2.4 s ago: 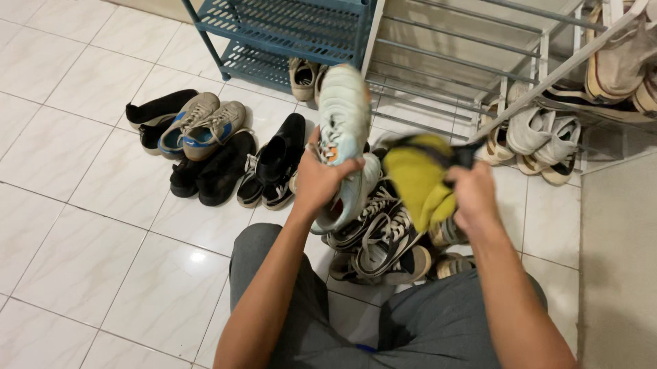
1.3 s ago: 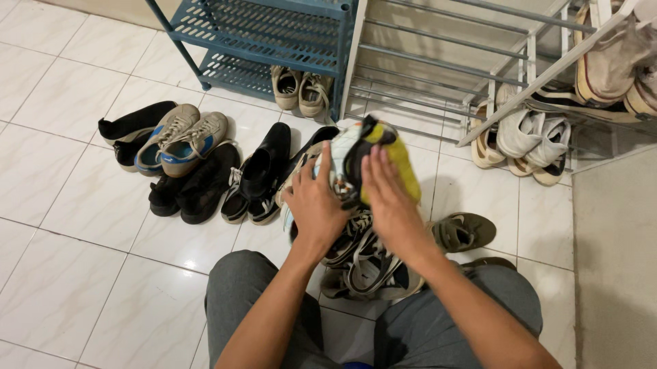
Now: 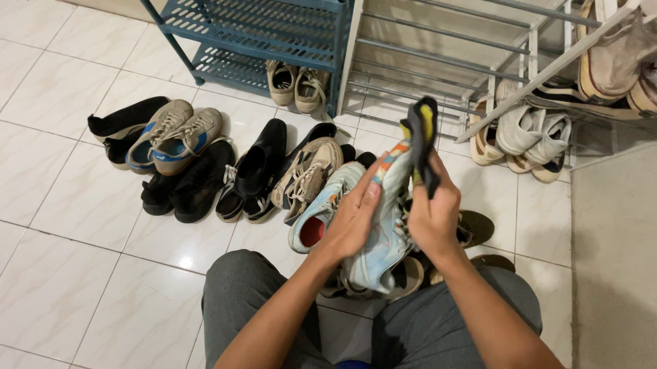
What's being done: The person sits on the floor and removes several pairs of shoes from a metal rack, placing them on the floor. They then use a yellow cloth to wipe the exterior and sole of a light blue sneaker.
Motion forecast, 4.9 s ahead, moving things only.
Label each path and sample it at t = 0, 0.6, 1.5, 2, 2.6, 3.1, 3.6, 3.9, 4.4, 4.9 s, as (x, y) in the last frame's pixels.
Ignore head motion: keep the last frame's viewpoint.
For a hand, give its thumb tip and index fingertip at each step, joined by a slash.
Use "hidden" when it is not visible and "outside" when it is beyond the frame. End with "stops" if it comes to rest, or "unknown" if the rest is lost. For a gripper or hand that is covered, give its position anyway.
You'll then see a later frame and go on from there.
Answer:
light blue sneaker: (384, 220) (328, 180) (328, 189) (359, 231) (309, 183) (362, 205) (308, 161) (277, 164) (311, 160) (336, 179)
yellow and gray cloth: (422, 141) (364, 240) (371, 247) (371, 170) (387, 258) (398, 164) (351, 213) (380, 220) (391, 198) (412, 180)
left hand: (369, 185)/(381, 162) (290, 150)/(315, 142) (295, 144)/(312, 135) (348, 165)/(356, 155) (267, 139)/(294, 133) (352, 170)/(345, 157) (290, 148)/(284, 147) (233, 140)/(262, 130) (288, 166)/(277, 145) (296, 164)/(336, 155)
right hand: (422, 181)/(421, 144) (401, 255)/(351, 250) (412, 250)/(372, 237) (405, 220)/(377, 179) (420, 233)/(404, 224) (427, 206)/(413, 170) (370, 241)/(331, 218) (399, 220)/(360, 201) (402, 192)/(393, 184) (442, 162)/(421, 159)

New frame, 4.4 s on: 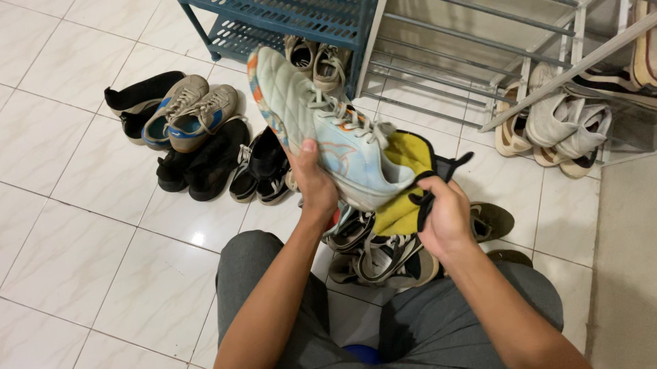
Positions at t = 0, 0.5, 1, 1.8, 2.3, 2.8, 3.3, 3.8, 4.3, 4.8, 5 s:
light blue sneaker: (328, 138) (354, 159) (361, 160) (334, 144) (371, 166) (338, 138) (358, 146) (372, 164) (374, 159) (389, 171) (380, 191)
yellow and gray cloth: (411, 182) (434, 165) (415, 169) (365, 224) (470, 144) (384, 209) (378, 180) (456, 147) (450, 166) (417, 160) (414, 164)
left hand: (304, 144)/(293, 122) (312, 142)/(354, 134) (331, 148)/(335, 132) (315, 137)/(341, 140) (361, 154)/(356, 125) (329, 136)/(311, 106) (356, 154)/(328, 108) (372, 166)/(341, 115) (375, 163)/(344, 114) (397, 193)/(369, 129) (372, 167)/(368, 149)
right hand: (423, 177)/(413, 167) (467, 145)/(444, 142) (416, 177)/(411, 158) (372, 237)/(360, 212) (457, 163)/(463, 150) (415, 219)/(383, 193) (408, 204)/(384, 174) (443, 164)/(453, 145) (439, 166)/(442, 152) (405, 180)/(408, 159) (404, 185)/(404, 164)

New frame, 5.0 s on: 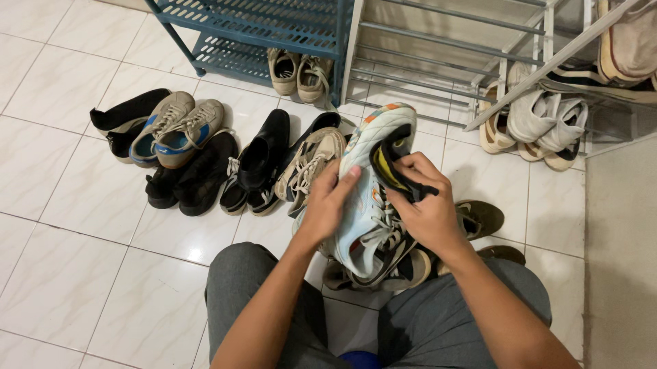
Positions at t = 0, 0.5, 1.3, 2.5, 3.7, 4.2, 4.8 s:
light blue sneaker: (368, 195) (359, 191) (351, 178) (351, 197) (322, 150) (303, 152) (310, 154)
yellow and gray cloth: (396, 166) (374, 204) (375, 223) (377, 203) (361, 219) (371, 205) (414, 177)
left hand: (357, 171)/(353, 154) (338, 154)/(352, 146) (328, 144)/(352, 150) (339, 156)/(364, 163) (286, 136)/(309, 134) (252, 142)/(292, 125) (257, 137)/(303, 120)
right hand: (389, 187)/(387, 166) (376, 222)/(360, 200) (395, 237)/(366, 221) (394, 224)/(373, 194) (360, 236)/(337, 233) (375, 223)/(361, 216) (409, 178)/(405, 169)

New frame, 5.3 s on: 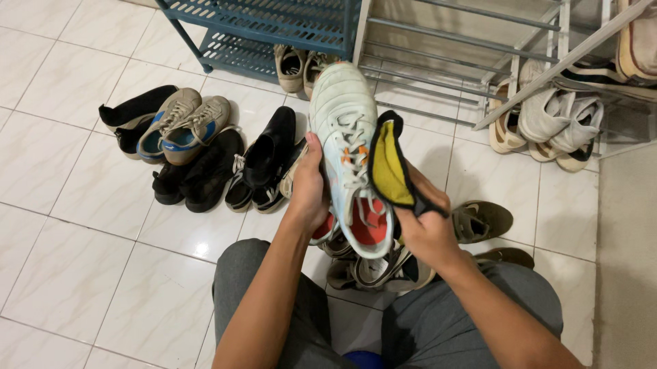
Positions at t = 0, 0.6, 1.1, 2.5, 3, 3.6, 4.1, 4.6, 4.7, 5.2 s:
light blue sneaker: (351, 157) (370, 218) (373, 201) (390, 210) (363, 211) (378, 210) (363, 216) (358, 192) (363, 193) (365, 214)
yellow and gray cloth: (394, 166) (394, 157) (407, 144) (441, 145) (377, 183) (451, 145) (375, 187) (429, 207) (438, 171) (370, 182)
left hand: (309, 133)/(337, 128) (378, 180)/(373, 156) (395, 205)/(360, 141) (373, 165)/(387, 144) (336, 145)/(356, 138) (360, 158)/(378, 147) (330, 148)/(364, 146) (342, 143)/(344, 133) (343, 143)/(354, 140) (341, 139)/(364, 154)
right hand: (389, 193)/(391, 160) (419, 171)/(402, 129) (422, 177)/(417, 121) (433, 149)/(432, 141) (386, 201)/(360, 173) (449, 148)/(451, 123) (388, 203)/(354, 178) (428, 202)/(409, 181) (441, 168)/(433, 154) (392, 196)/(361, 170)

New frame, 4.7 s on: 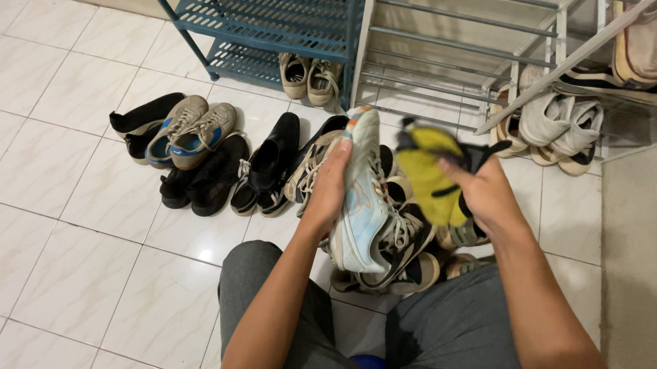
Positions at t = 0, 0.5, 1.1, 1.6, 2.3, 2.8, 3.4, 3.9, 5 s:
light blue sneaker: (362, 193) (365, 215) (320, 153) (293, 154) (333, 156) (351, 163) (370, 167) (310, 138) (321, 138)
yellow and gray cloth: (436, 171) (369, 182) (374, 204) (398, 173) (411, 176) (399, 166) (426, 144) (389, 221) (400, 197)
left hand: (343, 144)/(354, 142) (341, 141)/(364, 155) (268, 134)/(302, 123) (229, 147)/(258, 115) (272, 147)/(303, 126) (345, 166)/(340, 155) (353, 168)/(349, 132) (297, 144)/(295, 113) (320, 152)/(291, 116)
right hand: (439, 168)/(431, 154) (392, 195)/(361, 170) (395, 225)/(351, 220) (414, 192)/(395, 156) (427, 168)/(402, 164) (400, 178)/(380, 173) (417, 153)/(416, 127) (418, 226)/(385, 215) (423, 193)/(395, 172)

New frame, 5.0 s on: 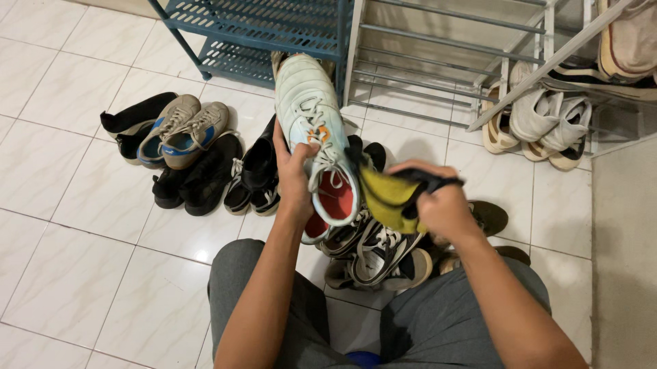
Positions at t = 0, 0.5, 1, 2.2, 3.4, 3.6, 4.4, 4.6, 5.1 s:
light blue sneaker: (315, 135) (329, 140) (283, 128) (215, 146) (253, 117) (280, 113) (339, 179) (333, 182) (335, 206)
yellow and gray cloth: (394, 195) (366, 166) (408, 161) (358, 198) (373, 205) stops
wooden shoe brush: hidden hidden hidden hidden (324, 101) (344, 94) (370, 158) (361, 196) (394, 150)
left hand: (313, 149)/(284, 114) (328, 161)/(298, 120) (263, 141)/(263, 104) (184, 152)/(206, 115) (223, 117)/(244, 95) (259, 114)/(267, 97) (334, 139)/(361, 152) (331, 143)/(358, 158) (350, 179)/(357, 163)
right hand: (417, 190)/(389, 169) (400, 196)/(368, 164) (417, 167)/(405, 146) (326, 196)/(334, 170) (329, 119)/(326, 96) (333, 116)/(333, 86) (359, 175)/(343, 149) (364, 200)/(337, 190) (384, 159)/(371, 131)

